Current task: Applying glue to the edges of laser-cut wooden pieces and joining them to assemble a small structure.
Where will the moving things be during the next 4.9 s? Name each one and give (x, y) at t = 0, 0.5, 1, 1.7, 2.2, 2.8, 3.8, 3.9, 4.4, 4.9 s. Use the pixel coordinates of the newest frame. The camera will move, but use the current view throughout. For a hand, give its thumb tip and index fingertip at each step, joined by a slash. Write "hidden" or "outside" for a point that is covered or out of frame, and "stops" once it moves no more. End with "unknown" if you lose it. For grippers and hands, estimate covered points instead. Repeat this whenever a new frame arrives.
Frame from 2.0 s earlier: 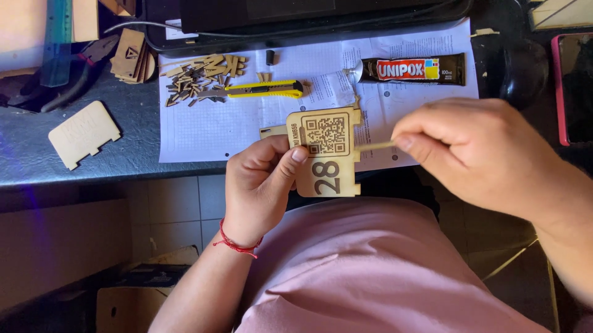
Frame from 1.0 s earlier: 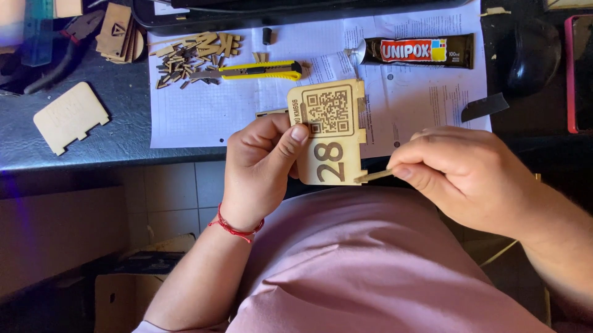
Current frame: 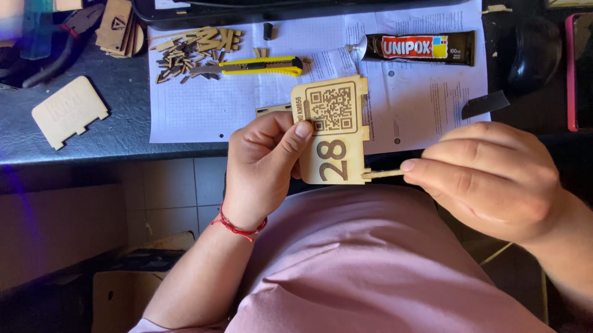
wooden sign with number 28 and QR code: (330, 130) (332, 132) (336, 133) (341, 133) (345, 135) (342, 145) (359, 167) (358, 167) (362, 172) (368, 166)
thin wooden glue applicator stick: (385, 174) (387, 172) (395, 169) (394, 166) (404, 175) (421, 174) (391, 185) (385, 196) (413, 186) (416, 191)
left hand: (306, 125)/(306, 147) (308, 127)/(304, 152) (312, 126)/(308, 152) (317, 125)/(309, 152) (321, 127)/(313, 154) (318, 135)/(321, 150) (343, 152)/(351, 165) (340, 151)/(347, 166) (342, 157)/(349, 169) (341, 157)/(342, 168)
right hand: (406, 171)/(410, 167) (412, 165)/(411, 170) (412, 161)/(412, 159) (414, 158)/(416, 162) (425, 169)/(427, 172) (435, 178)/(453, 178) (404, 181)/(409, 177) (397, 196)/(401, 189) (428, 177)/(434, 182) (409, 182)/(428, 185)

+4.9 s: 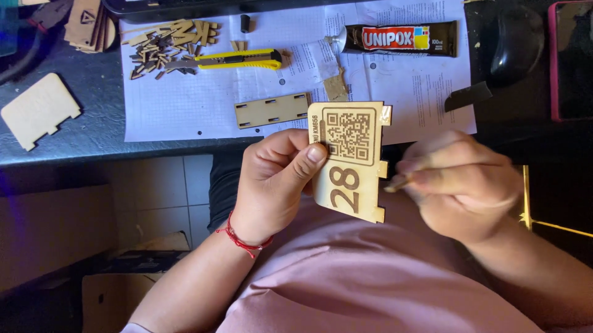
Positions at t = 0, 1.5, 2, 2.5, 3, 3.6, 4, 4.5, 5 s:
wooden sign with number 28 and QR code: (347, 160) (352, 172) (359, 182) (363, 192) (355, 196) (357, 196) (347, 192) stops
thin wooden glue applicator stick: (397, 184) (419, 180) (402, 177) (409, 159) (394, 195) (400, 177) (408, 185) (394, 185) (397, 183)
left hand: (319, 150)/(322, 163) (329, 158)/(337, 171) (337, 163)/(351, 171) (348, 170)/(360, 182) (352, 167)/(355, 190) (356, 166)/(351, 190) (344, 162)/(344, 187) stops
right hand: (391, 175)/(409, 177) (418, 167)/(437, 178) (416, 166)/(422, 176) (423, 147)/(430, 161) (412, 197)/(417, 188) (420, 181)/(425, 177) (428, 207)/(427, 192) (425, 190)/(412, 184) (425, 196)/(415, 177)

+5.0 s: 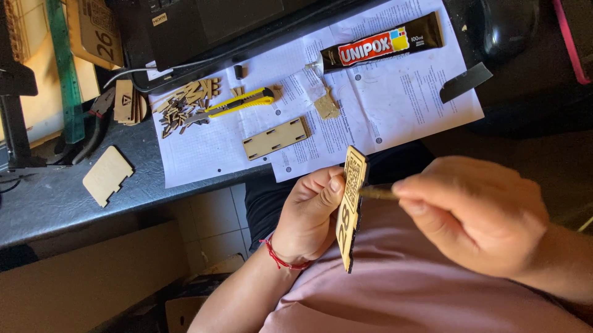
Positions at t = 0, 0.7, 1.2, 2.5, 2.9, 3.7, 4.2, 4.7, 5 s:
wooden sign with number 28 and QR code: (351, 207) (353, 207) (352, 207) (353, 207) (354, 207) (358, 207) (354, 206) (306, 182) (296, 167)
thin wooden glue applicator stick: (381, 193) (378, 182) (389, 186) (384, 194) (381, 199) (397, 174) (415, 74) (385, 82) (376, 87)
left hand: (341, 181)/(348, 199) (345, 179)/(352, 201) (343, 181)/(348, 201) (345, 181)/(349, 202) (345, 181)/(352, 200) (350, 182)/(357, 200) (342, 183)/(355, 194) (279, 165)/(302, 152) (251, 163)/(272, 158)
right hand: (410, 202)/(397, 185) (409, 178)/(398, 175) (421, 187)/(415, 173) (410, 198)/(405, 180) (407, 204)/(405, 183) (428, 168)/(428, 171) (442, 83)/(439, 70) (401, 95)/(401, 87) (397, 95)/(395, 99)

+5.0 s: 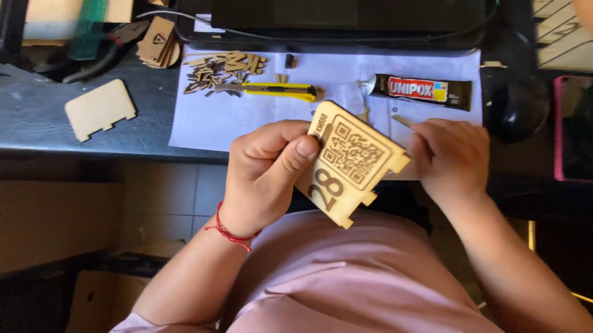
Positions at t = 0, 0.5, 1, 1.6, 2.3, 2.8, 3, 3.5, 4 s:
wooden sign with number 28 and QR code: (349, 163) (355, 159) (339, 104) (304, 135) (305, 135) (304, 137) (303, 137) (304, 139) (307, 141)
left hand: (311, 144)/(322, 148) (316, 140)/(331, 142) (296, 110)/(297, 103) (284, 130)/(286, 126) (282, 130)/(287, 125) (272, 134)/(285, 129) (277, 134)/(283, 129) (284, 136)/(287, 128) (281, 140)/(288, 131)
right hand: (422, 134)/(418, 137) (486, 94)/(477, 89) (373, 73)/(370, 72) (341, 128)/(321, 119) (341, 132)/(323, 122) (340, 132)/(320, 125) (339, 134)/(323, 127) (345, 135)/(348, 142) (336, 137)/(337, 148)

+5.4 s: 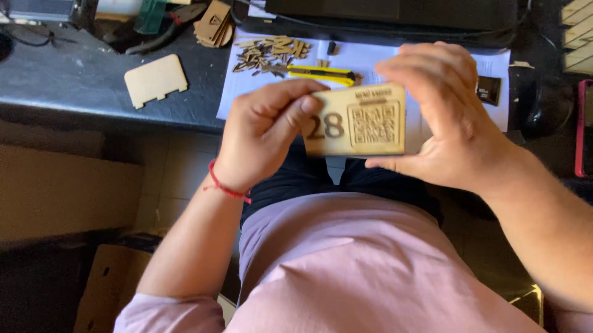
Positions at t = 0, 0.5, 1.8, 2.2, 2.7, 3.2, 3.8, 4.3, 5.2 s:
wooden sign with number 28 and QR code: (355, 120) (372, 145) (294, 159) (256, 110) (184, 106) (227, 146) (220, 139) (207, 155) (233, 149)
slotted rectangular wooden base: (357, 155) (372, 181) hidden (282, 82) (207, 77) (251, 127) (248, 123) (225, 138) (257, 142)
left hand: (313, 102)/(325, 92) (328, 211)/(302, 91) (271, 174)/(315, 142) (267, 145)/(285, 98) (185, 142)/(179, 88) (209, 170)/(219, 127) (209, 157)/(227, 118) (193, 176)/(214, 134) (199, 164)/(260, 129)
right hand: (364, 168)/(384, 71) (381, 183)/(411, 104) (330, 138)/(274, 126) (326, 135)/(300, 94) (334, 186)/(349, 184) (437, 63)/(432, 62) (448, 109)/(445, 109) (274, 84)/(270, 88) (253, 93)/(250, 96)

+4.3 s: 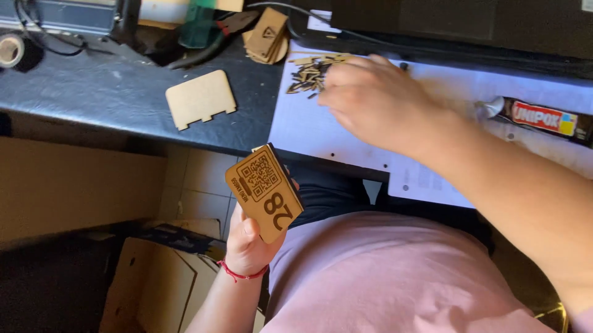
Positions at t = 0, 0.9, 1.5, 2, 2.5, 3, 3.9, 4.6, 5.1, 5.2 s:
wooden sign with number 28 and QR code: (264, 192) (296, 190) (316, 194) (324, 197) (328, 193) (328, 187) (228, 180) (247, 184) (260, 176) (266, 174)
slotted rectangular wooden base: (285, 176) (327, 187) (340, 183) (339, 184) (339, 182) (338, 172) (252, 165) (276, 176) (290, 165) (294, 162)
small wooden scrap sliver: hidden (327, 148) (333, 142) (336, 145) (342, 171) (355, 205) hidden (328, 59) hidden hidden
left hand: (254, 223)/(267, 164) (261, 210)/(322, 165) (294, 228)/(329, 163) (311, 236)/(327, 157) (319, 239)/(325, 153) (325, 236)/(319, 147) (208, 205)/(233, 157) (210, 210)/(276, 145) (233, 201)/(279, 150) (241, 200)/(280, 152)
right hand: (334, 107)/(328, 109) (333, 139)/(330, 143) (343, 125)/(341, 136) (342, 133)/(341, 143) (359, 154)/(349, 171) (370, 192)/(358, 201) (444, 111)/(451, 126) (338, 64)/(334, 65) (306, 194)/(310, 194) (310, 213)/(305, 210)

